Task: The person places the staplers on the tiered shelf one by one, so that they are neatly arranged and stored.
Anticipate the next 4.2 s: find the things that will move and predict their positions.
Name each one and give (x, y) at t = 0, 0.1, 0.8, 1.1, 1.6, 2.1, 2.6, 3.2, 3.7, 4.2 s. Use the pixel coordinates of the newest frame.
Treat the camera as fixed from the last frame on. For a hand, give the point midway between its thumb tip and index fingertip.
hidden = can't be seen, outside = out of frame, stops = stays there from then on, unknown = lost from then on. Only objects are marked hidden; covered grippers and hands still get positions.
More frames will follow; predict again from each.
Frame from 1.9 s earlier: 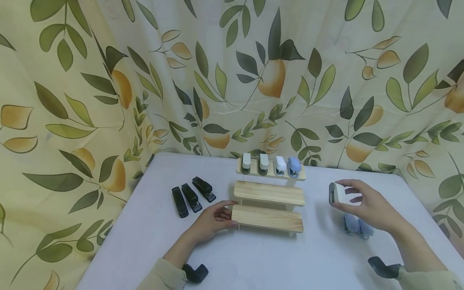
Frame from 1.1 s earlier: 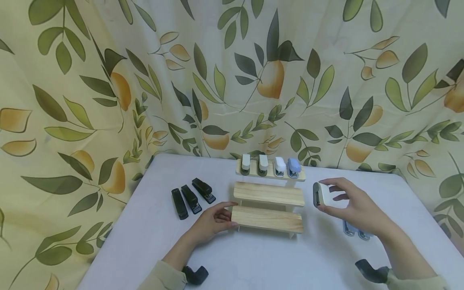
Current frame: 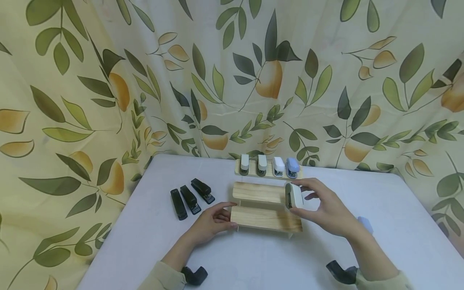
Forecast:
white mini stapler: (294, 196) (292, 196) (273, 196) (265, 195) (258, 193) (254, 190) (252, 191) stops
right hand: (298, 195) (297, 195) (278, 196) (271, 195) (263, 192) (259, 190) (257, 190) (256, 188) stops

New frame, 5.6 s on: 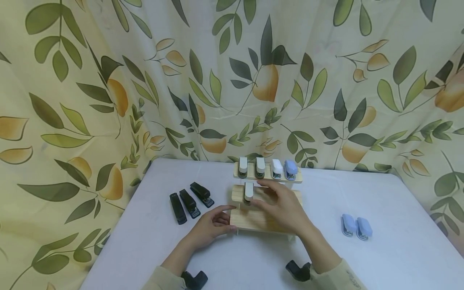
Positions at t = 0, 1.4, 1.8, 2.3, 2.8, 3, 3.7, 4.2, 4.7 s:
right hand: (262, 191) (305, 193) (317, 194) (329, 198) (336, 203) (338, 205) (343, 211) (348, 216) (351, 219)

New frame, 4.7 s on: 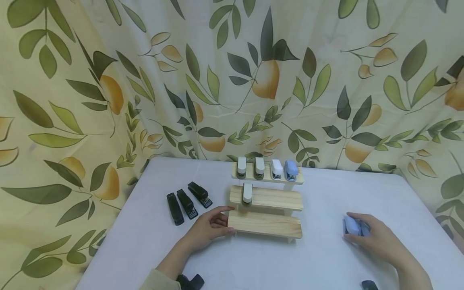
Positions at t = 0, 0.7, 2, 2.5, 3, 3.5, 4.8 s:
light blue mini stapler: (352, 226) (352, 226) (351, 224) (344, 220) (331, 219) (320, 217) (295, 210)
right hand: (353, 222) (354, 221) (355, 218) (347, 215) (334, 215) (323, 214) (299, 208)

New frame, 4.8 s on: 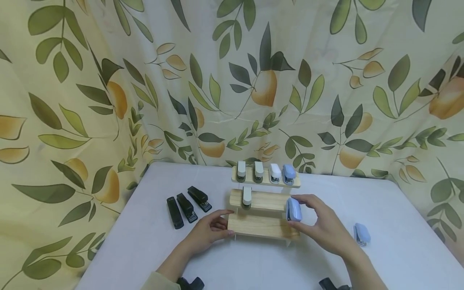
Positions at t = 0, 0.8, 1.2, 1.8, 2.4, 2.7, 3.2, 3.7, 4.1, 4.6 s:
light blue mini stapler: (293, 210) (281, 208) (276, 206) (270, 200) (267, 199) stops
right hand: (297, 209) (286, 208) (280, 206) (275, 199) stops

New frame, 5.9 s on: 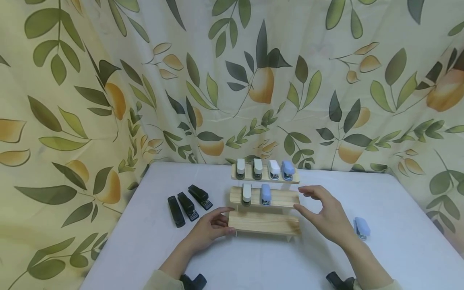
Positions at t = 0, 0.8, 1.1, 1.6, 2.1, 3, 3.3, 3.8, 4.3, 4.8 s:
right hand: (304, 198) (333, 203) (341, 206) (352, 212) (360, 218) (365, 220) stops

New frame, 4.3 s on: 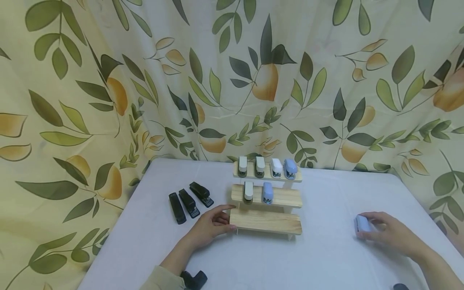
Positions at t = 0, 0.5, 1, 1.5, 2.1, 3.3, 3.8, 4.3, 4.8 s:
light blue mini stapler: (362, 226) (362, 225) (360, 223) (352, 219) (343, 214) (321, 205) (310, 201) (300, 198) (293, 198)
right hand: (366, 221) (365, 221) (363, 220) (356, 215) (347, 212) (325, 203) (315, 199) (306, 197) (298, 196)

